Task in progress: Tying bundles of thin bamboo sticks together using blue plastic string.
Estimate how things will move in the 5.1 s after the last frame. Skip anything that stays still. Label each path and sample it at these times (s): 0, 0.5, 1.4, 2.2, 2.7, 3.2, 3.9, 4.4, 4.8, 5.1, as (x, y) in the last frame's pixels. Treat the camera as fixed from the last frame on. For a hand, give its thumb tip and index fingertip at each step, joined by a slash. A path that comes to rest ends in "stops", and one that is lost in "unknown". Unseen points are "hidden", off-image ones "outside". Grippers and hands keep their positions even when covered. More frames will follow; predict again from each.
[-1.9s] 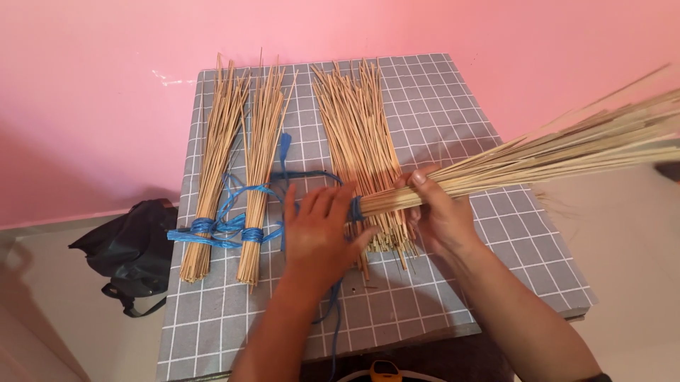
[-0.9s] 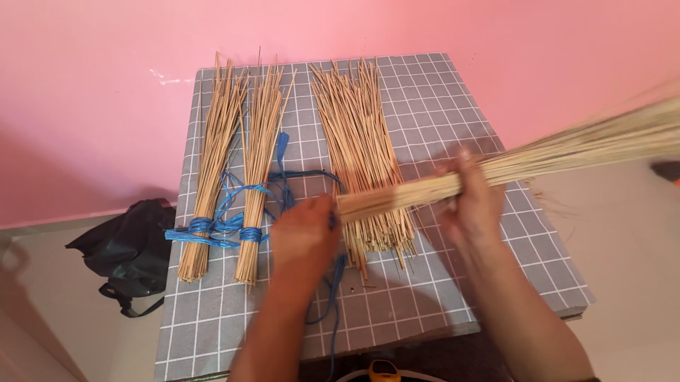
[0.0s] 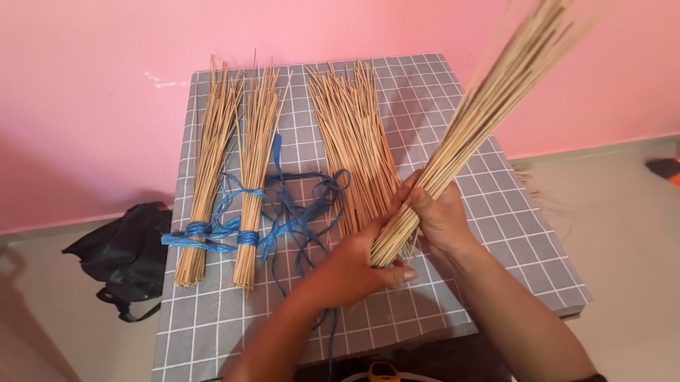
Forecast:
bundle of thin bamboo sticks: (467, 129) (381, 134) (409, 124) (366, 138) (370, 149) hidden hidden hidden hidden hidden
left hand: (407, 276)/(398, 219) (385, 249)/(385, 232) (339, 189)/(339, 190) (353, 208)/(353, 196) (357, 210)/(355, 195) (358, 208)/(355, 194) (359, 206)/(357, 193) (379, 217)/(354, 193) (367, 208)/(357, 194) (365, 208)/(359, 191)
right hand: (413, 184)/(402, 194) (433, 200)/(385, 169) (385, 156)/(387, 161) (352, 167)/(369, 163) (356, 166)/(376, 156) (381, 164)/(391, 138) (374, 145)/(392, 126) (386, 141)/(393, 131) (365, 178)/(391, 149) (377, 182)/(387, 153)

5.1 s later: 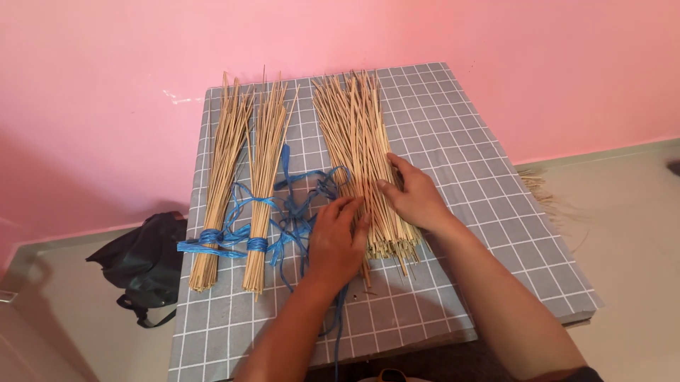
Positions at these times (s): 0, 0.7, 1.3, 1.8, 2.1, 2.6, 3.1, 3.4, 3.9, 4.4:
bundle of thin bamboo sticks: (262, 181) (262, 181) (262, 181) (265, 177) (267, 164) (254, 151) (214, 119) (234, 134) (248, 141) (241, 133)
blue plastic string: (257, 244) (257, 244) (258, 242) (259, 241) (241, 228) (206, 212) (151, 182) (180, 188) (182, 198) (228, 209)
left hand: (368, 213)/(362, 197) (375, 221)/(364, 198) (282, 204)/(284, 191) (269, 247)/(248, 242) (244, 240)/(224, 224) (204, 205)/(148, 155) (133, 169)/(133, 176) (183, 196)/(164, 184) (159, 190)/(159, 186) (256, 203)/(242, 206)
right hand: (381, 187)/(390, 158) (376, 196)/(379, 166) stops

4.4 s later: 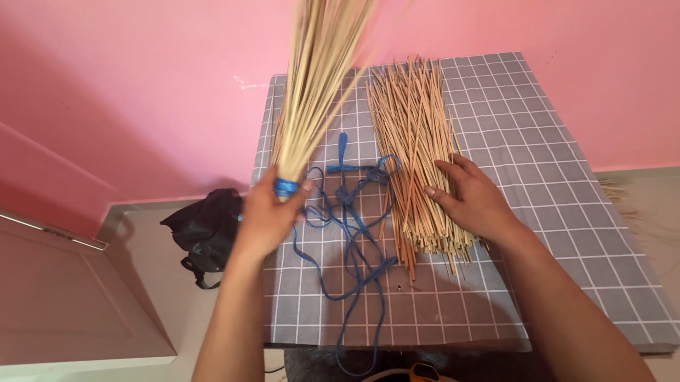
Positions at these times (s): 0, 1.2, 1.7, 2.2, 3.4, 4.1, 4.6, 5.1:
bundle of thin bamboo sticks: (304, 117) (371, 121) (425, 131) (512, 132) (411, 126) (413, 124) (421, 125) (427, 126)
blue plastic string: (286, 188) (374, 199) (398, 219) (434, 212) (401, 193) (404, 192) stops
left hand: (312, 184)/(298, 186) (402, 201)/(391, 177) (364, 212)/(395, 178) (382, 214)/(374, 167) (403, 208)/(405, 196) (407, 209)/(402, 194) (410, 214)/(402, 198) (408, 210)/(408, 200)
right hand: (430, 193)/(437, 163) (442, 177)/(442, 155) (417, 212)/(409, 191) (454, 189)/(446, 168) (417, 215)/(414, 210) (415, 213)/(414, 199) (419, 206)/(418, 197) (426, 202)/(419, 200)

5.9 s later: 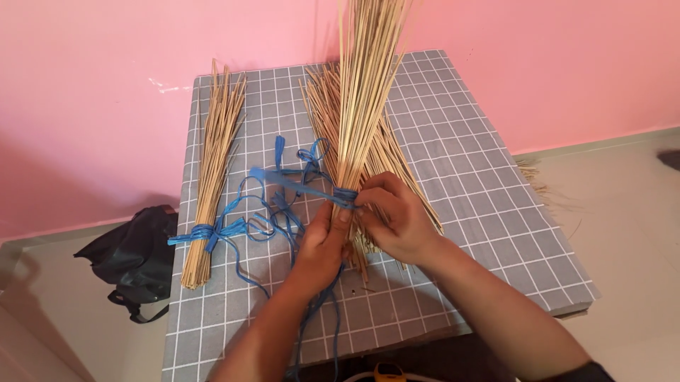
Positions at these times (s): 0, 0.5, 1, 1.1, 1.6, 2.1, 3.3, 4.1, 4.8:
bundle of thin bamboo sticks: (359, 122) (369, 124) (317, 111) (327, 112) (366, 117) (461, 115) (481, 151) (486, 161) (492, 154)
blue plastic string: (344, 197) (348, 199) (317, 184) (321, 183) (345, 198) (368, 213) (346, 203) (373, 168) (369, 175)
left hand: (344, 211)/(341, 194) (345, 210)/(355, 198) (312, 198)/(323, 203) (316, 193)/(326, 200) (343, 212)/(348, 227) (352, 217)/(349, 188) (352, 212)/(335, 189) (347, 221)/(299, 176) (300, 203)/(255, 185)
right hand: (361, 210)/(358, 206) (353, 237)/(362, 229) (374, 205)/(396, 226) (397, 181)/(407, 216) (400, 170)/(394, 140) (385, 183)/(388, 179) (386, 187)/(381, 175) (418, 159)/(407, 152) (406, 161)/(404, 156)

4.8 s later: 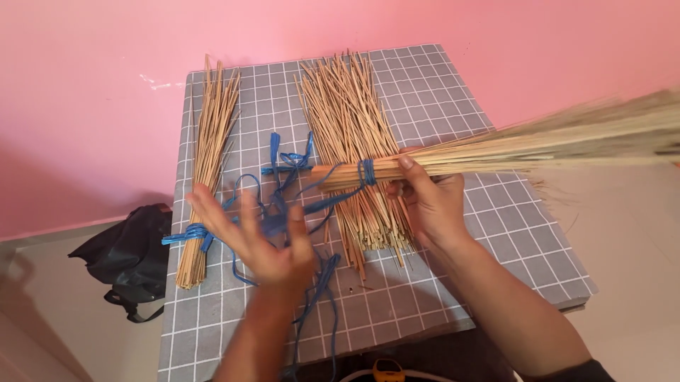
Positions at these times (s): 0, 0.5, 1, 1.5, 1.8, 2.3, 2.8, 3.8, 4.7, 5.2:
bundle of thin bamboo sticks: (489, 150) (487, 154) (481, 136) (489, 143) (481, 135) (485, 146) (492, 142) (454, 117) (411, 126) (387, 133)
blue plastic string: (365, 172) (354, 181) (348, 203) (344, 210) (349, 222) (349, 231) (345, 228) (285, 218) stops
left hand: (296, 200)/(250, 183) (357, 218)/(343, 196) (343, 205)/(337, 179) (368, 222)/(342, 180) (363, 230)/(349, 200) (389, 238)/(355, 185) (368, 235)/(349, 200) (380, 258)/(378, 220) (384, 254)/(384, 223) (352, 201)/(348, 179)
right hand: (403, 157)/(401, 153) (388, 166)/(390, 158) (374, 182)/(376, 176) (367, 186)/(368, 187) (367, 198)/(367, 181) (362, 201)/(363, 193) (382, 175)/(385, 172) (379, 188)/(379, 168) (380, 182)/(383, 164) (375, 173)/(375, 160)

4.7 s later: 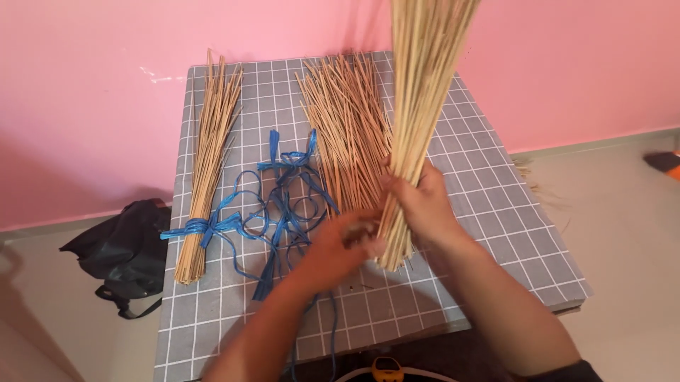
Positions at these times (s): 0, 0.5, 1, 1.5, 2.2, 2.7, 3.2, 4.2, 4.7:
bundle of thin bamboo sticks: (414, 127) (390, 133) (357, 147) (353, 148) hidden hidden hidden hidden hidden
pile of loose bamboo sticks: (354, 147) (354, 147) (354, 147) (354, 147) (371, 142) (362, 149) (372, 150) (382, 150) (378, 153)
left hand: (384, 253)/(385, 222) (354, 200)/(350, 178) (377, 219)/(358, 180) (366, 224)/(362, 187) (367, 216)/(355, 173) (361, 152)/(328, 129) (362, 146)/(347, 122) (396, 146)/(378, 124) (301, 172)/(300, 158)
right hand: (382, 181)/(385, 164) (376, 172)/(377, 160) (365, 181)/(382, 138) (373, 174)/(383, 159) (389, 154)/(403, 137) (376, 182)/(393, 149) (394, 168)/(397, 144) (405, 160)/(408, 139) (381, 193)/(384, 151)

